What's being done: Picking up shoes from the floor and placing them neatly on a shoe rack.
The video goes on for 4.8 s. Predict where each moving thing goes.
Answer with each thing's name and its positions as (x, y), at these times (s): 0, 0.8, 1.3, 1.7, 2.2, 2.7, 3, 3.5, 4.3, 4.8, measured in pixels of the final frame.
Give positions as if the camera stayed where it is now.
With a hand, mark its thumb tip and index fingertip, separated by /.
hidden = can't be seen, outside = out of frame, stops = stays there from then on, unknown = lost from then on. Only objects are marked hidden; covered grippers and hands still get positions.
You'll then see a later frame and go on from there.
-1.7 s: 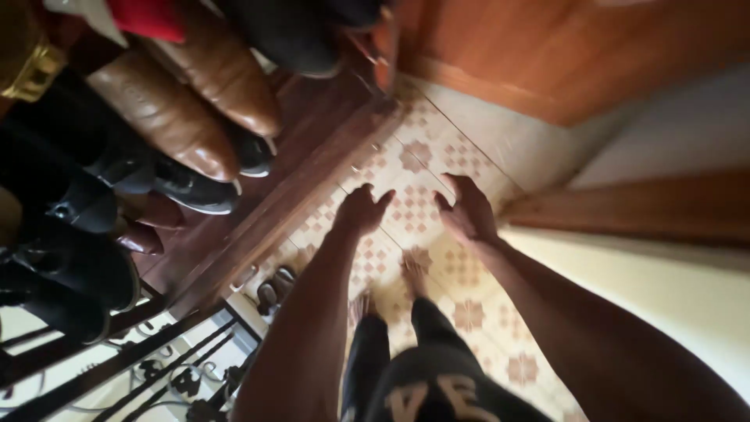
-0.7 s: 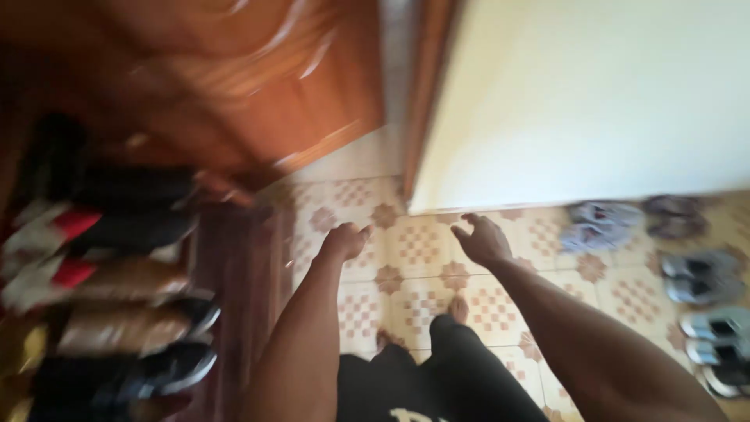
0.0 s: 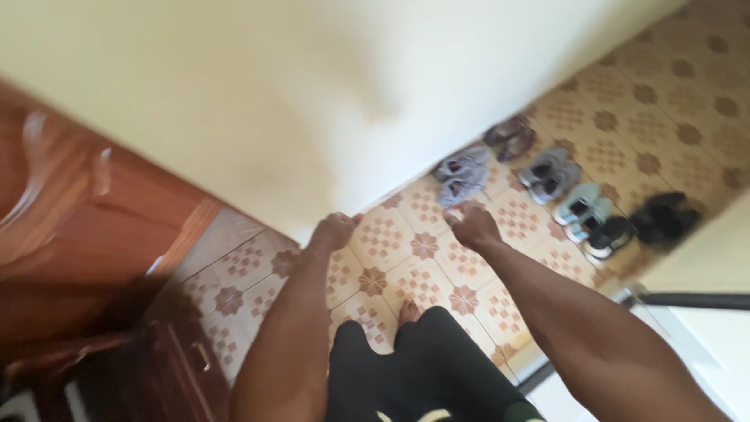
left hand: (363, 216)/(349, 222) (425, 195)/(409, 202) (444, 189)/(428, 189) (451, 168)/(436, 170) (466, 169)/(451, 168) (496, 178)/(477, 178) (510, 179)/(492, 180) (509, 177)/(492, 177) (484, 171)/(473, 174) (480, 165)/(471, 166)
right hand: (445, 215)/(456, 207) (514, 220)/(522, 217) (537, 206)/(541, 209) (534, 198)/(541, 204) (536, 197)/(541, 204) (568, 192)/(569, 198) (582, 193)/(585, 197) (576, 181)/(577, 186) (540, 161)/(548, 157) (514, 163)/(516, 163)

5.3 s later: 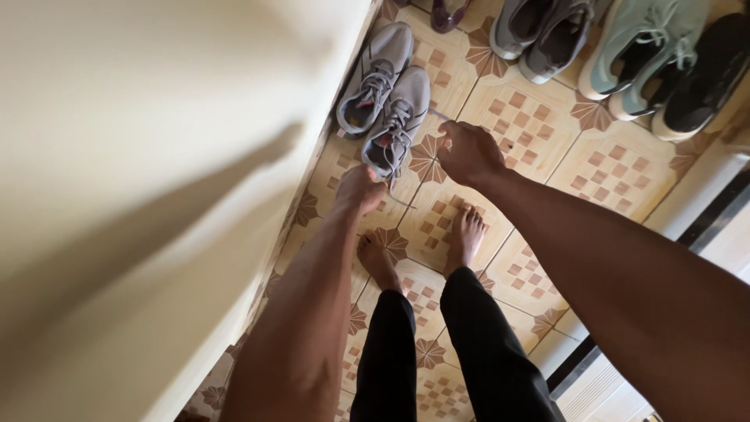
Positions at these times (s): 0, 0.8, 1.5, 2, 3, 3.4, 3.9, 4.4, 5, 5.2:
light grey lace-up sneaker: (397, 121) (397, 121) (409, 125) (441, 142) (485, 203) (463, 287) (409, 319) (390, 368) outside outside
left hand: (379, 190)/(376, 178) (389, 177)/(380, 154) (394, 174)/(387, 148) (373, 171)/(377, 170) (301, 263)/(297, 229) outside/(226, 404) outside outside outside outside
right hand: (442, 147)/(443, 130) (431, 156)/(433, 144) (433, 146)/(440, 131) (502, 115)/(541, 87) outside outside unknown

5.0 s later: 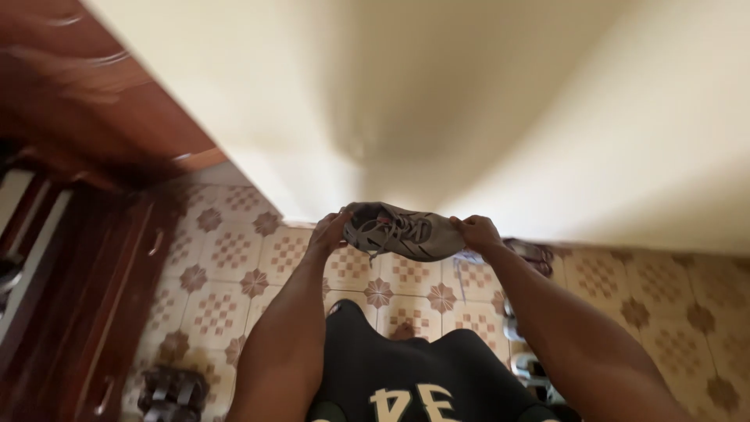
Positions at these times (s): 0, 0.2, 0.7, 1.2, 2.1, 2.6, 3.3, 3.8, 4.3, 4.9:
light grey lace-up sneaker: (403, 231) (371, 235) (287, 246) (227, 257) (151, 251) (119, 254) (73, 243) (81, 235) (66, 230) (55, 227)
left hand: (350, 211)/(344, 217) (312, 224)/(311, 227) (216, 247)/(219, 251) (148, 274)/(158, 281) (70, 284)/(74, 291) (22, 273)/(30, 277) (43, 248)/(57, 261) (83, 247)/(71, 250) (61, 236)/(59, 247) (25, 238)/(15, 246)
right hand: (451, 218)/(461, 228) (412, 216)/(424, 222) (308, 221)/(330, 224) (243, 230)/(257, 231) (150, 218)/(171, 223) (119, 230)/(133, 232) (86, 236)/(91, 237) (79, 223)/(88, 225) (66, 215)/(68, 218) (25, 213)/(35, 214)

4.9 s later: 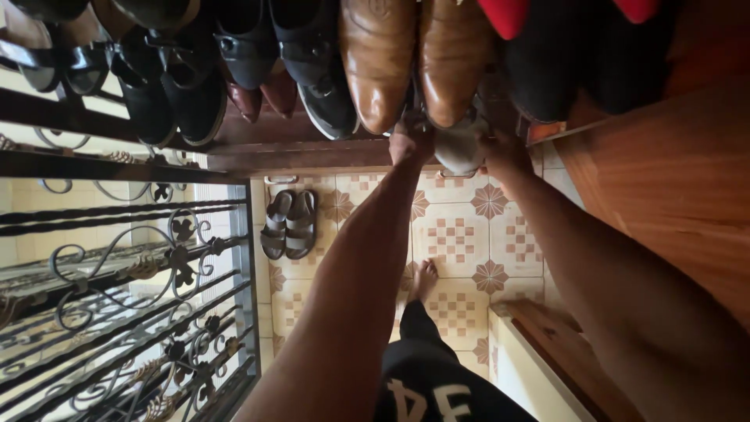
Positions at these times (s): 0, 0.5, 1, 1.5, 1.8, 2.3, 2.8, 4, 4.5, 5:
light grey lace-up sneaker: (457, 138) (460, 126) (454, 115) (457, 100) (433, 119) stops
left hand: (435, 128)/(421, 111) (431, 114)/(420, 97) (441, 113)/(421, 79) (445, 103)/(416, 66) (429, 127)/(396, 106) (419, 193)/(389, 152) (397, 222)/(359, 180) (404, 220)/(404, 187) (384, 231)/(384, 182) (416, 259)/(415, 236)
right hand: (475, 134)/(475, 135) (465, 137)/(473, 131) (475, 104)/(474, 98) (450, 119)/(488, 98) (449, 140)/(480, 107) (466, 210)/(484, 172) (477, 240)/(498, 193) (467, 276)/(508, 241) (430, 313)/(479, 283) (458, 354)/(500, 339)

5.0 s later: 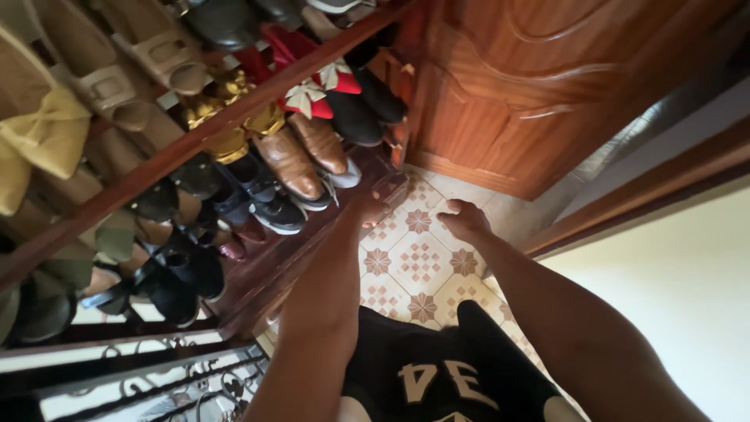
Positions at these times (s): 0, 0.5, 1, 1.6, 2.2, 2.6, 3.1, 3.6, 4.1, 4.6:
left hand: (391, 208)/(383, 206) (430, 218)/(419, 217) (494, 237)/(484, 235) (553, 266)/(540, 262) (576, 292)/(564, 283) (590, 321)/(580, 311) (630, 381)/(618, 367) outside/(653, 408) outside outside
right hand: (439, 216)/(451, 202) (465, 232)/(475, 220) (541, 267)/(531, 271) (593, 307)/(589, 314) (614, 356)/(600, 352) (615, 393)/(608, 388) outside outside outside outside

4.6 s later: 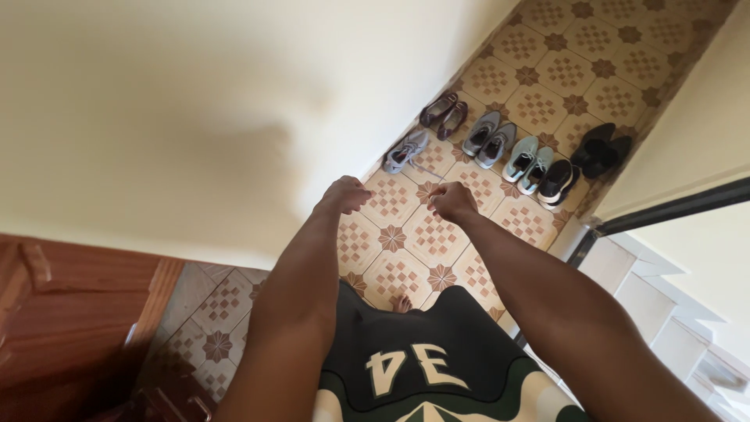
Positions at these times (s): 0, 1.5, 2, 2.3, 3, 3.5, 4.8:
left hand: (372, 194)/(362, 196) (409, 137)/(401, 141) (420, 134)/(409, 139) (426, 134)/(416, 138) (437, 124)/(427, 130) (432, 102)/(425, 111) (433, 88)/(426, 94)
right hand: (436, 195)/(430, 198) (462, 150)/(461, 152) (477, 126)/(473, 130) (480, 125)/(476, 130) (490, 123)/(486, 127) (481, 105)/(478, 109) (485, 65)/(482, 72)

